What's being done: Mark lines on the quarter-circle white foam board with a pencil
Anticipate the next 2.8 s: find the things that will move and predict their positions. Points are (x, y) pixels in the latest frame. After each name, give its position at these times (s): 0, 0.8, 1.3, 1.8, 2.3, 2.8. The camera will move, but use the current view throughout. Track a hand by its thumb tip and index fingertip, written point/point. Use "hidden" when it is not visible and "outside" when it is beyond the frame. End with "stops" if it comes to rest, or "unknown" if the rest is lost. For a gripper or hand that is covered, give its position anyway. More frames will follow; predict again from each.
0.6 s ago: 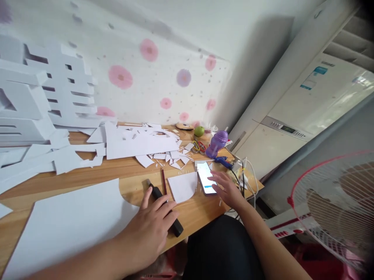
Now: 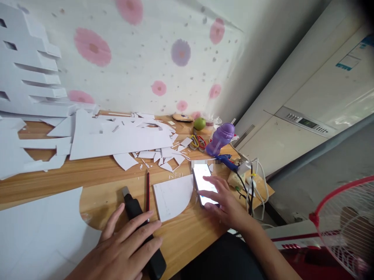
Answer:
left hand: (130, 260)/(163, 244) (141, 258)/(164, 245) (138, 258)/(165, 246) (134, 261)/(164, 242) (132, 263)/(164, 245) unknown
right hand: (205, 203)/(198, 194) (221, 202)/(215, 205) (226, 194)/(221, 195) (221, 193)/(216, 191) (215, 194)/(210, 188) (211, 188)/(207, 183)

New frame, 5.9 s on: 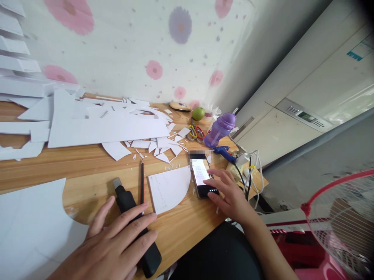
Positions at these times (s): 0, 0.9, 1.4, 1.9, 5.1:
right hand: (209, 191)/(204, 184) (216, 190)/(214, 191) (224, 190)/(216, 187) (207, 192)/(202, 180) (216, 176)/(211, 175)

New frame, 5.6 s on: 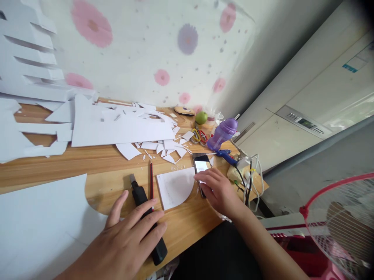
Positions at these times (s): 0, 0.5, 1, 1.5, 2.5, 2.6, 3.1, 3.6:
red and black pencil: (151, 182) (150, 186) (205, 148) (201, 186) (190, 177) (191, 177) (188, 181) (189, 180)
left hand: (153, 239)/(168, 230) (156, 274)/(173, 223) (155, 271)/(172, 225) (163, 262)/(172, 211) (168, 275)/(171, 215) stops
right hand: (204, 183)/(195, 180) (144, 178)/(149, 179) (209, 168)/(203, 151) (183, 179)/(181, 179) (176, 180)/(181, 183) (175, 180)/(180, 183) (177, 183)/(182, 185) (177, 183)/(182, 186)

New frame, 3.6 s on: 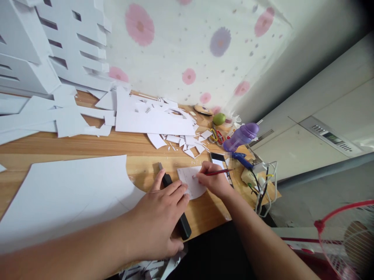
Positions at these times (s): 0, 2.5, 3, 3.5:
red and black pencil: (214, 173) hidden (186, 184) (186, 184)
left hand: (189, 248)/(191, 202) (188, 238)/(190, 204) (101, 236)/(111, 203) outside

